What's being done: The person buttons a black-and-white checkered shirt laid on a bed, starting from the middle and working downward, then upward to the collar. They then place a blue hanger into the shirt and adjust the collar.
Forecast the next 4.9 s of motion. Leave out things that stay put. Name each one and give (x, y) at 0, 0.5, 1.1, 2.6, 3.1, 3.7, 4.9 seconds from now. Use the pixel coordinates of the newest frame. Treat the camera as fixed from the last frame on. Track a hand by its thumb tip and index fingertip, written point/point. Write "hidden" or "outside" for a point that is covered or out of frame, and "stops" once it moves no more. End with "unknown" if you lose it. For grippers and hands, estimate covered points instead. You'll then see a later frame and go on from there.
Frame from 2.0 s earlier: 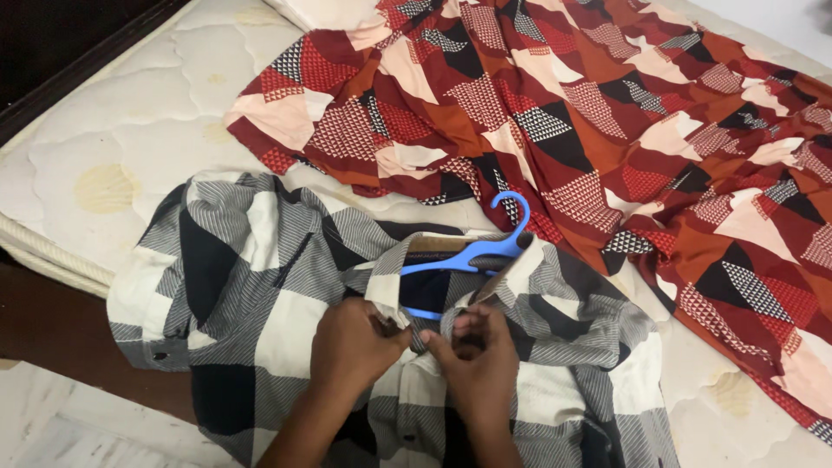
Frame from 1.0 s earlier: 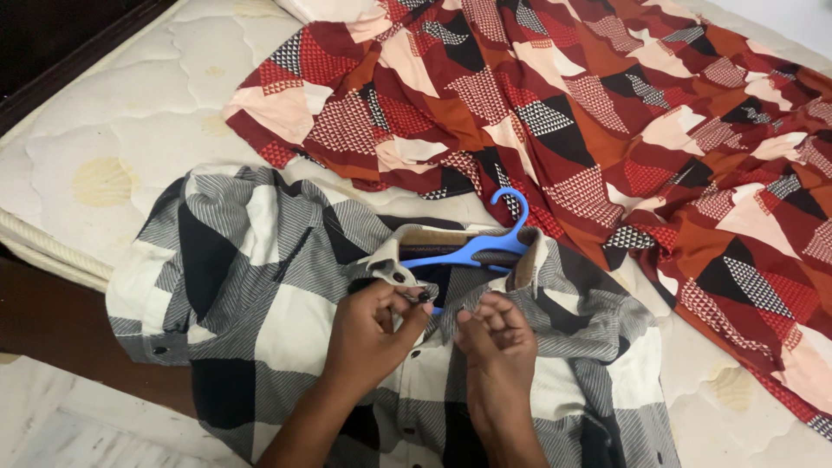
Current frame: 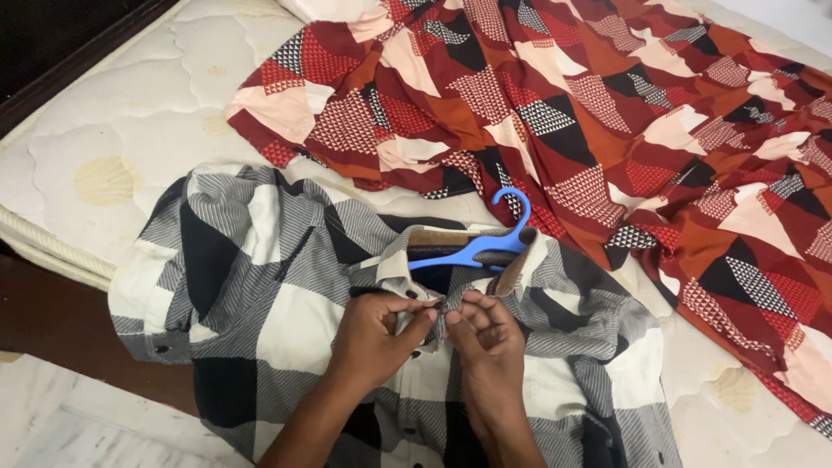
left hand: (434, 316)/(432, 310) (435, 316)/(432, 311) (432, 315)/(425, 314) (432, 308)/(424, 305) (432, 312)/(421, 313) (436, 311)/(431, 326) (415, 294)/(376, 306)
right hand: (452, 317)/(461, 297) (450, 318)/(463, 300) (451, 322)/(457, 305) (450, 319)/(475, 303) (446, 319)/(487, 304) (446, 318)/(486, 298) (484, 305)/(481, 311)

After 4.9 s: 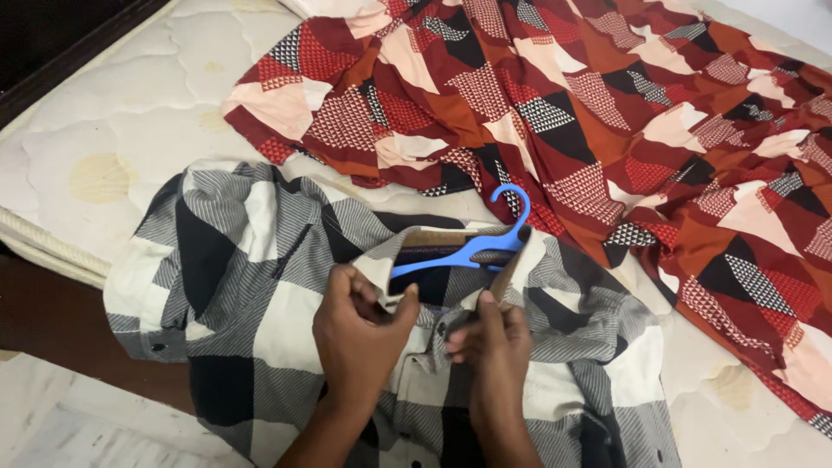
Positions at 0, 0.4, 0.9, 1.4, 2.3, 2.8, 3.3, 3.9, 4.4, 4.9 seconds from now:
black-and-white checkered shirt: (390, 346) (394, 345) (395, 345) (394, 347) (395, 348) (393, 348) (395, 347) (397, 339) (390, 286) outside
blue plastic hanger: (487, 242) (497, 248) (486, 247) (477, 244) (477, 244) (477, 244) (477, 244) (477, 244) (478, 216) outside
left hand: (418, 294)/(379, 306) (454, 332)/(435, 314) (449, 315)/(433, 308) (443, 316)/(435, 311) (445, 312)/(445, 303) (439, 308)/(433, 305) (426, 307)/(428, 304) (364, 259)/(342, 224) (366, 276)/(348, 198) (273, 129)/outside
right hand: (487, 306)/(483, 311) (474, 318)/(482, 321) (473, 324)/(485, 328) (458, 319)/(465, 316) (454, 327)/(449, 311) (449, 326)/(445, 316) (440, 328)/(442, 328) (543, 312)/(561, 289) (549, 260)/(551, 230) outside

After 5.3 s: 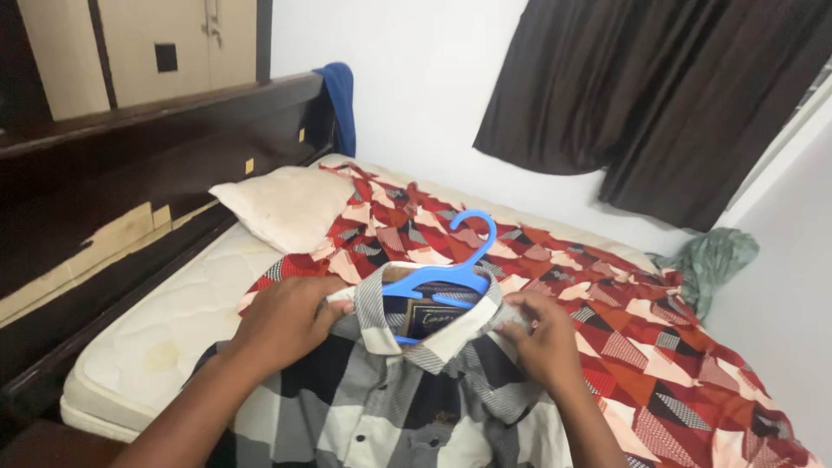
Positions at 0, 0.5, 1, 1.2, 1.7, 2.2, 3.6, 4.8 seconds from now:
black-and-white checkered shirt: (383, 400) (394, 413) (407, 410) (415, 392) (419, 387) (422, 391) (421, 370) (396, 424)
blue plastic hanger: (450, 274) (465, 277) (491, 285) (491, 285) (484, 285) (485, 286) (471, 234) (453, 274)
left hand: (347, 307)/(344, 297) (349, 280)/(346, 267) (380, 308)/(343, 283) (389, 303)/(387, 266) (406, 294)/(400, 281) (406, 296)/(397, 279) (360, 272)/(353, 256) (413, 286)/(403, 271)
right hand: (497, 328)/(506, 302) (480, 338)/(481, 304) (509, 321)/(507, 303) (511, 313)/(507, 295) (505, 312)/(498, 297) (505, 310)/(500, 300) (557, 313)/(554, 306) (501, 335)/(507, 308)

